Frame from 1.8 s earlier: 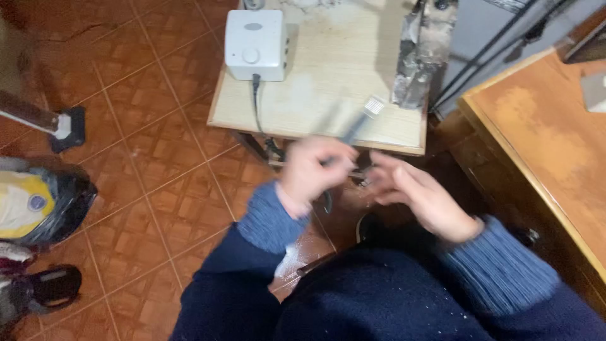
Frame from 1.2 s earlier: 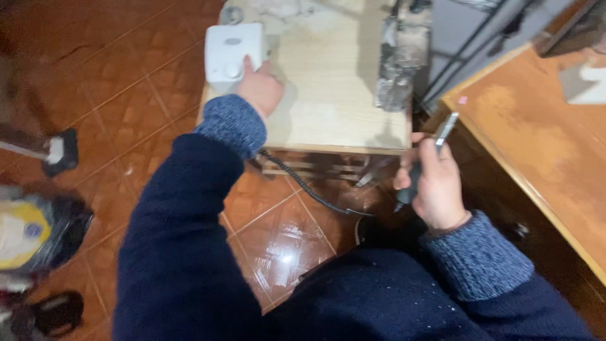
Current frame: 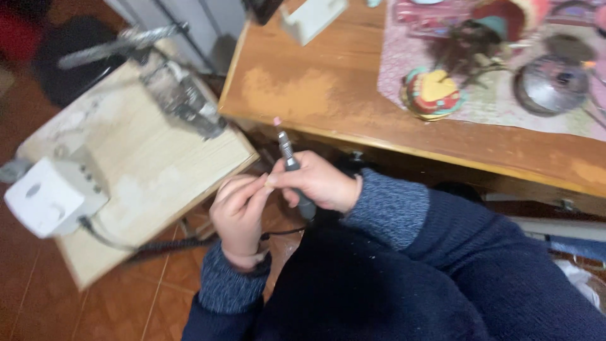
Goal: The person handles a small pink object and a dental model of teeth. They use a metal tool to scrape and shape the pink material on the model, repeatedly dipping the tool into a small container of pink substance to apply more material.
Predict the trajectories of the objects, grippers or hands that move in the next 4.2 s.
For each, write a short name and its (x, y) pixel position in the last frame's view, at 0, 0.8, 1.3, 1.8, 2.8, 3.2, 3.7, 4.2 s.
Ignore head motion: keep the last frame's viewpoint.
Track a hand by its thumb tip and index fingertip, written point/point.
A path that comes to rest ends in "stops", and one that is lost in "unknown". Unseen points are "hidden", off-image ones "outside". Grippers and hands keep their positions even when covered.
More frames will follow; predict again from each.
dental rotary handpiece with pink bur: (294, 172) (284, 188) stops
small artificial tooth: (266, 178) (257, 197) stops
left hand: (269, 183)/(263, 176) (260, 199)/(254, 189) (259, 198)/(255, 191) stops
right hand: (270, 181)/(275, 187) (264, 205)/(284, 196) (264, 207)/(287, 195) (264, 202)/(281, 197) (266, 200)/(291, 196) (263, 204)/(294, 191) stops

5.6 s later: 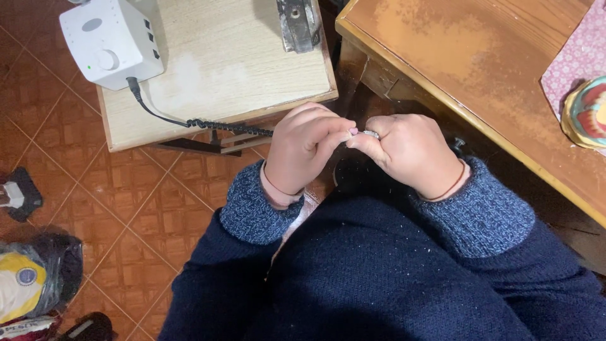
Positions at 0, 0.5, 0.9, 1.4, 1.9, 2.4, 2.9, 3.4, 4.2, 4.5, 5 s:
dental rotary handpiece with pink bur: (373, 134) (373, 135) (374, 133) (372, 134) (373, 133) (370, 133) (366, 131) (382, 122) (388, 139) (385, 137) (379, 143)
small artificial tooth: (348, 133) (349, 132) (350, 131) (351, 131) (352, 130) (352, 131) (351, 127) (349, 126) (359, 133) (329, 128) hidden
left hand: (349, 130)/(351, 123) (349, 132)/(349, 126) (350, 134)/(350, 127) (350, 132)/(350, 124) (350, 133)/(349, 122) (350, 133)/(350, 123) (349, 127)/(348, 120) (347, 127)/(344, 122) (352, 137)/(358, 119) (329, 130)/(325, 123) (171, 83)/(174, 73)
right hand: (348, 145)/(383, 150) (347, 146)/(382, 149) (347, 141)/(377, 145) (349, 138)/(373, 148) (353, 135)/(365, 143) (351, 136)/(365, 144) (352, 136)/(366, 143) (360, 122)/(368, 133) (364, 130)/(358, 135) (355, 135)/(367, 121) (355, 137)/(364, 124)

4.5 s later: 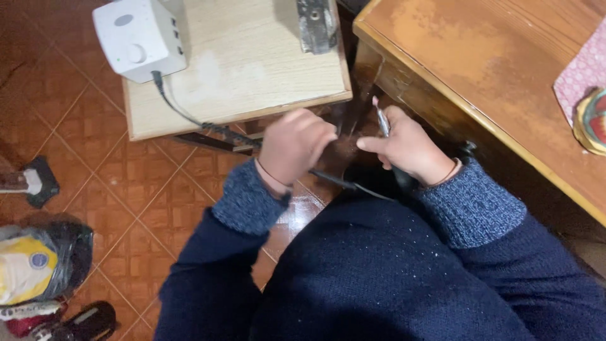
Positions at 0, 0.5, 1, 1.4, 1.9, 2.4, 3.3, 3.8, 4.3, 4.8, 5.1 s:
dental rotary handpiece with pink bur: (391, 144) (386, 150) (385, 150) (297, 129) (216, 89) (248, 57) stops
small artificial tooth: (336, 134) hidden hidden hidden hidden (394, 170) (598, 149) (569, 153) (569, 156) (572, 157) (566, 158)
dental model on hinged articulator: (594, 121) (594, 121) (594, 121) (594, 121) (594, 121) (594, 121) (594, 121) (586, 130) (593, 131) stops
left hand: (336, 136)/(332, 129) (184, 85)/(187, 75) (221, 90)/(226, 79) (319, 200)/(321, 197) (245, 117)/(244, 115) (389, 166)/(384, 161) (593, 144)/(568, 131) (535, 172)/(589, 114) (536, 166)/(605, 113) (540, 168)/outside (540, 164)/outside
right hand: (361, 142)/(373, 129) (361, 143)/(371, 131) (360, 136)/(377, 126) (288, 132)/(291, 104) (361, 183)/(340, 139) (427, 196)/(423, 167) (598, 161)/outside (568, 163)/(576, 145) (570, 166)/(582, 143) (569, 163)/(574, 151) (565, 165)/(566, 154)

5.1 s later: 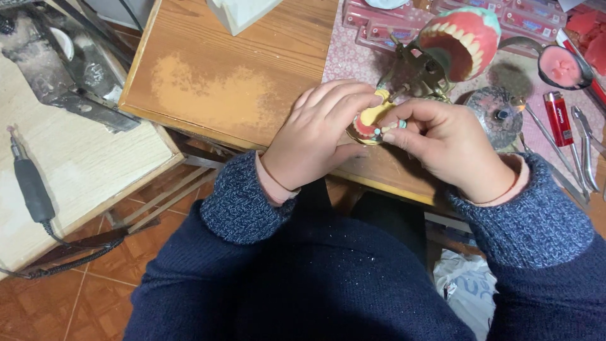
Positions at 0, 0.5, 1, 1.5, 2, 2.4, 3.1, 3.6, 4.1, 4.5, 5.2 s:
dental model on hinged articulator: (405, 90) (404, 91) (401, 90) (400, 91) (401, 90) (400, 89) (401, 76) (393, 95) (385, 119) (380, 125) (240, 88)
left hand: (363, 150)/(376, 96) (365, 147)/(378, 94) (361, 149)/(374, 96) (362, 152)/(374, 94) (362, 154)/(373, 92) (365, 157)/(372, 91) (503, 28)/(492, 6) (452, 77)/(475, 44) (411, 172)/(457, 70) (393, 171)/(431, 82) (303, 140)/(225, 43)
right hand: (387, 136)/(385, 124) (385, 136)/(382, 125) (381, 138)/(380, 125) (381, 144)/(382, 123) (377, 139)/(382, 123) (380, 149)/(389, 110) (389, 153)/(428, 109) (387, 151)/(423, 117) (389, 160)/(414, 127) (392, 172)/(411, 130) (327, 178)/(339, 122)

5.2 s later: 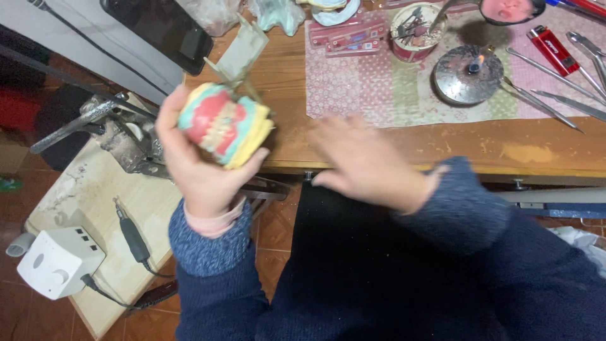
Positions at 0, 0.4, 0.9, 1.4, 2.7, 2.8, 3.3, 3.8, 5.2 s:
dental model on hinged articulator: (223, 123) (244, 129) (363, 128) (365, 133) (394, 102) (390, 108) stops
metal wax spatula: (542, 104) (542, 104) (542, 104) (542, 104) (552, 92) (557, 95) (547, 100) (546, 98) (548, 89)
left hand: (275, 151)/(193, 96) (284, 160)/(212, 108) (380, 158)/(350, 91) (381, 163)/(349, 96) (403, 147)/(374, 66) (401, 149)/(372, 76) (400, 156)/(374, 80) (399, 153)/(369, 78) (395, 153)/(373, 74)
right hand: (317, 179)/(316, 130) (311, 165)/(339, 97) outside (547, 142)/(552, 145) (587, 80)/(560, 90) (587, 82)/(558, 91) (576, 92)/(544, 102) (580, 90)/(548, 98) (575, 74)/(548, 81)

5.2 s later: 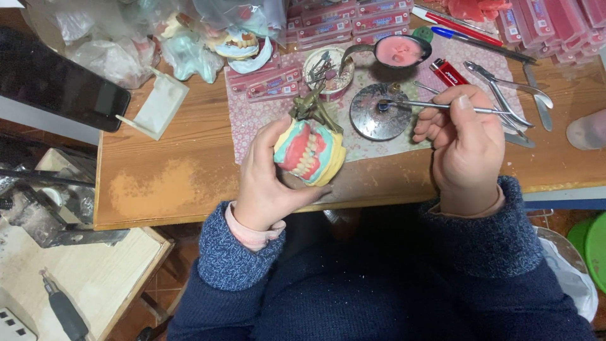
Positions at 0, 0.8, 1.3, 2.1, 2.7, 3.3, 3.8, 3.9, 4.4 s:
dental model on hinged articulator: (310, 148) (311, 151) (312, 150) (314, 150) (317, 153) (316, 156) (313, 161) stops
metal wax spatula: (450, 107) (451, 108) (455, 108) (458, 110) (456, 112) (454, 114) (395, 169) (390, 171) (386, 185)
left hand: (327, 187)/(286, 119) (327, 186)/(283, 126) (326, 186)/(285, 127) (327, 186)/(288, 126) (327, 188)/(291, 129) (330, 192)/(290, 132) stops
right hand: (464, 96)/(445, 103) (468, 100)/(446, 107) (472, 101)/(448, 109) (473, 102)/(446, 110) (474, 105)/(451, 116) (474, 108)/(448, 117) (387, 155)/(384, 157) (375, 164)/(376, 164) (367, 177)/(386, 177)

